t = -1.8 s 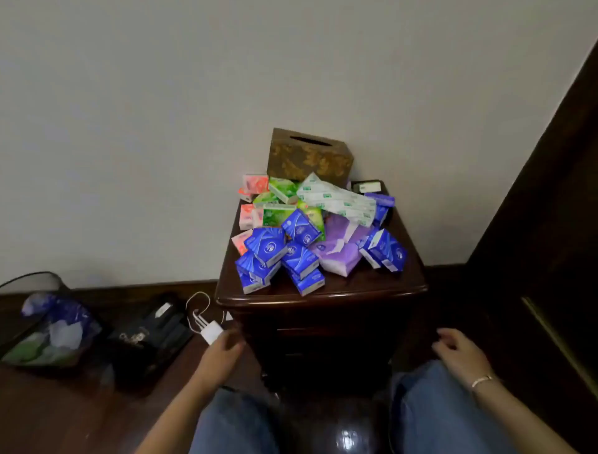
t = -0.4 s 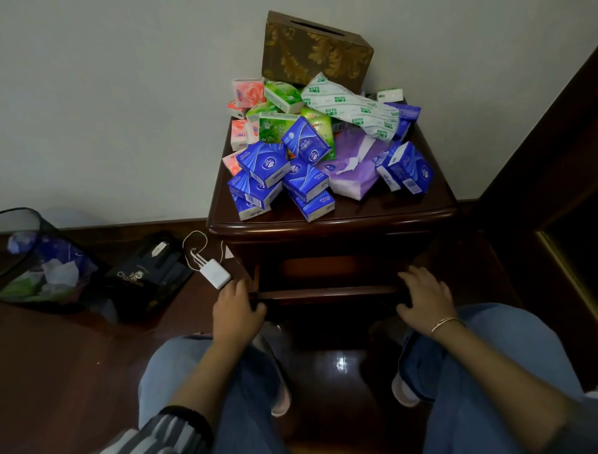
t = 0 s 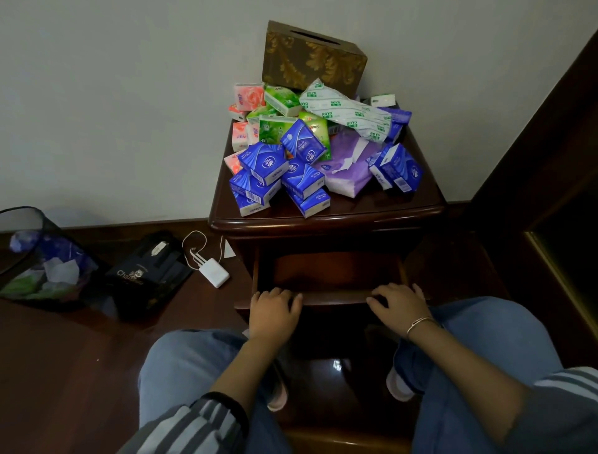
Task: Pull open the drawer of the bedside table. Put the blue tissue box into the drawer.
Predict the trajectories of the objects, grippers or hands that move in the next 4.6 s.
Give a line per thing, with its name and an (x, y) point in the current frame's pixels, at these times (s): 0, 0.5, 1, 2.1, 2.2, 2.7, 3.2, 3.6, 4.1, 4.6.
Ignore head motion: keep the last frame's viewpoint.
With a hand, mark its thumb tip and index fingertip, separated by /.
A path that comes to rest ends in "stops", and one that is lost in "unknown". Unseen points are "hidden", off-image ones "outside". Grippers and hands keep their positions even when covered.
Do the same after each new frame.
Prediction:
wooden drawer: (329, 279) (334, 317) stops
pair of blue tissue packs: (261, 173) (261, 173) (261, 173) (263, 163) (264, 162) (262, 165) (198, 187) (211, 199) stops
blue tissue pack: (302, 177) (302, 177) (302, 177) (302, 177) (302, 177) (302, 177) (302, 177) (302, 177) (293, 174) (283, 176)
blue tissue pack: (311, 202) (311, 202) (311, 202) (311, 202) (311, 202) (311, 202) (311, 202) (311, 202) (295, 197) (286, 191)
left hand: (298, 293)/(291, 301) (291, 331)/(285, 366) (240, 244)/(254, 250) (268, 162)/(237, 156) (270, 163)/(239, 155) (276, 167)/(244, 153) (193, 171)/(173, 175) (202, 183)/(206, 188) (205, 183)/(197, 187) (206, 180)/(200, 186)
right hand: (368, 295)/(372, 296) (366, 327)/(392, 363) (393, 245)/(390, 237) (378, 197)/(394, 158) (378, 197)/(394, 158) (378, 197)/(392, 159) (355, 196)/(367, 152) (339, 192)/(347, 164) (298, 202)/(298, 174) (299, 199)/(290, 177)

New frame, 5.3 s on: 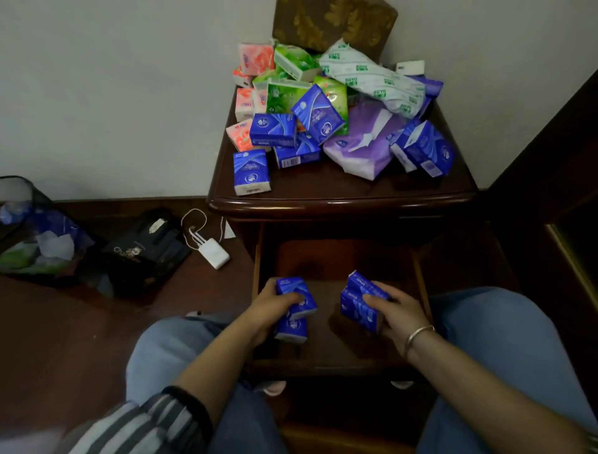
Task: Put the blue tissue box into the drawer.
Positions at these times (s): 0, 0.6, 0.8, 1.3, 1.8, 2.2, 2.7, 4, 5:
pair of blue tissue packs: (293, 308) (300, 321) (299, 325) (274, 335) stops
blue tissue pack: (368, 288) (364, 281) (362, 282) (326, 290) (311, 308) (301, 302) (301, 302) (307, 302) (274, 303)
blue tissue pack: (359, 310) (357, 305) (355, 306) (324, 305) (324, 341) (328, 340) (298, 340) stops
left hand: (302, 296)/(292, 285) (298, 324)/(298, 287) (290, 325)/(301, 300) (262, 296)/(250, 271) (266, 304)/(262, 309) (268, 303)/(265, 309) (268, 302)/(264, 309) (262, 298)/(263, 305) (257, 300)/(261, 307)
right hand: (364, 297)/(370, 281) (360, 292)/(367, 275) (359, 294)/(365, 277) (326, 304)/(330, 283) (326, 320)/(323, 312) (322, 319)/(329, 319) (301, 342)/(302, 333) (315, 303)/(327, 286) (287, 300)/(292, 284)

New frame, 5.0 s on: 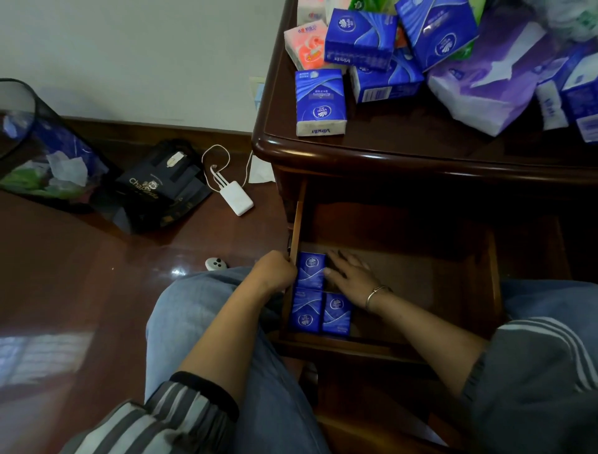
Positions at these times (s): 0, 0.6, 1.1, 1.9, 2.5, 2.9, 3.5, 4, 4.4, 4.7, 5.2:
blue tissue pack: (320, 102) (320, 102) (320, 102) (318, 108) (362, 22) (362, 36) (360, 51) (280, 177) (283, 243) (275, 240) (284, 240)
blue tissue pack: (361, 39) (361, 39) (361, 39) (361, 39) (377, 41) (350, 68) (373, 29) (270, 138) (275, 217) (267, 219) (279, 217)
blue tissue pack: (582, 98) (582, 98) (582, 98) (577, 93) (581, 90) (577, 90) (585, 91) (587, 93) outside (370, 295) (334, 313)
left hand: (294, 265)/(297, 274) (291, 265)/(296, 273) (254, 204)/(257, 192) (331, 101)/(303, 108) (376, 11)/outside (365, 72)/(351, 33) (374, 89)/(354, 30) (294, 158)/(281, 146) (294, 233)/(280, 218) (283, 231)/(273, 221) (293, 229)/(284, 221)
right hand: (325, 268)/(330, 249) (344, 281)/(339, 290) (546, 195)/(536, 173) (576, 106)/outside (576, 108)/outside (579, 109)/outside (580, 110)/outside (577, 109)/outside outside (356, 306)/(376, 276) (333, 306)/(351, 287)

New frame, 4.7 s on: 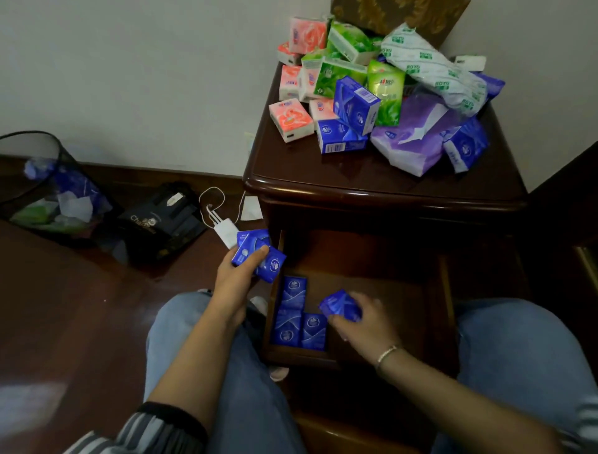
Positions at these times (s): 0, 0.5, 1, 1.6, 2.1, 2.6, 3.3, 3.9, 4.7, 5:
blue tissue pack: (260, 258) (266, 258) (287, 265) (315, 272) (323, 287) (325, 291) (319, 290) (294, 289) stops
blue tissue pack: (253, 241) (263, 240) (285, 276) (310, 286) (317, 300) (318, 300) (316, 303) (319, 297) stops
blue tissue pack: (340, 306) (312, 330) stops
left hand: (266, 250)/(259, 244) (274, 249)/(268, 244) (288, 248)/(288, 261) (289, 246)/(298, 265) (277, 285)/(285, 283) (282, 281)/(285, 282) (284, 280)/(283, 278) (284, 280)/(283, 279) (280, 269)/(281, 273) (258, 243)/(263, 235)
right hand: (328, 315)/(346, 292) (311, 323)/(329, 307) (309, 262)/(302, 265) (321, 274)/(315, 275) (320, 288)/(322, 296) (326, 289)/(330, 301) (315, 295)/(321, 276) (294, 284)/(299, 267) (331, 265)/(328, 260) (436, 219)/(428, 207)

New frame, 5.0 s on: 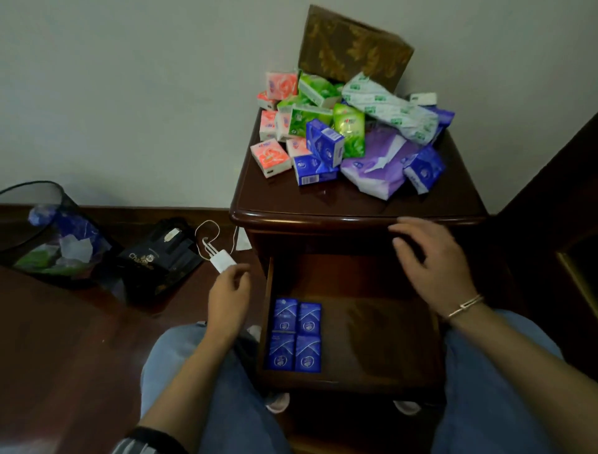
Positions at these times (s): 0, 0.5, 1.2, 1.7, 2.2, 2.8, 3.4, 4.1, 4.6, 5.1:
blue tissue pack: (324, 143) (324, 143) (309, 155) (313, 158) (315, 161) (310, 172) stops
blue tissue pack: (314, 169) (314, 169) (314, 169) (321, 172) (324, 168) (319, 159) stops
white and green tissue package: (390, 109) (390, 109) (390, 109) (390, 109) (390, 109) (390, 109) (382, 102) (315, 110) (309, 157) (309, 157)
blue tissue pack: (443, 116) (443, 116) (443, 116) (443, 116) (443, 116) (443, 116) (443, 116) (443, 116) (428, 116) (425, 122)
blue tissue pack: hidden (433, 134) (433, 134) (433, 134) (433, 134) (433, 134) (433, 134) (433, 134) (413, 129) (413, 134)
left hand: (245, 272)/(250, 264) (329, 136)/(301, 146) (317, 161)/(309, 166) (325, 171)/(312, 179) (330, 181)/(314, 176) (325, 183)/(314, 164) (327, 180)/(313, 162) (321, 179)/(316, 167) (324, 180)/(313, 165) (324, 181)/(311, 168)
right hand: (398, 238)/(392, 228) (452, 202)/(462, 185) (454, 202)/(460, 186) (456, 202)/(461, 184) (456, 202)/(461, 185) (459, 191)/(459, 182) (394, 139)/(411, 108) (359, 126)/(360, 100) (411, 135)/(431, 107) (413, 146)/(428, 116)

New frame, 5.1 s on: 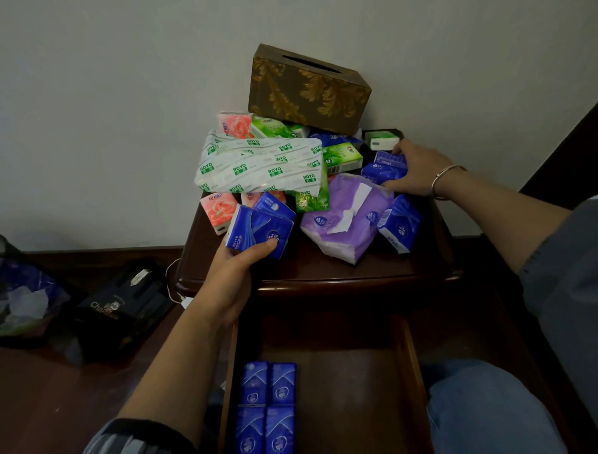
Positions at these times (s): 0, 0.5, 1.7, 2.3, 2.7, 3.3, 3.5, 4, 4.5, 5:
blue tissue pack: (258, 232) (262, 237) (207, 379) (219, 354) (214, 356) (219, 355) (219, 356) (222, 357) (270, 382) (301, 359)
blue tissue pack: (275, 207) (278, 215) (224, 369) (229, 343) (223, 345) (229, 345) (229, 345) (232, 346) (258, 385) (268, 384)
blue tissue pack: (391, 161) (406, 147) (329, 396) (304, 386) (280, 374) (280, 375) (302, 359) (307, 377) (295, 396) (295, 396)
blue tissue pack: (379, 173) (395, 158) (317, 372) (298, 367) (284, 392) (284, 393) (280, 378) (280, 378) hidden hidden
left hand: (274, 245)/(264, 223) (280, 251)/(259, 224) (225, 381)/(220, 380) (231, 357)/(221, 349) (227, 359)/(216, 352) (232, 357)/(221, 352) (232, 356)/(221, 351) (235, 358)/(222, 352) (276, 404)/(268, 381) (258, 366)/(261, 368)
right hand: (379, 187)/(393, 153) (397, 167)/(411, 145) (331, 377)/(327, 382) (309, 372)/(309, 374) (283, 375)/(281, 374) (279, 393)/(291, 388) (302, 366)/(306, 368) (308, 383)/(314, 381) (284, 344)/(279, 346) (303, 356)/(301, 351)

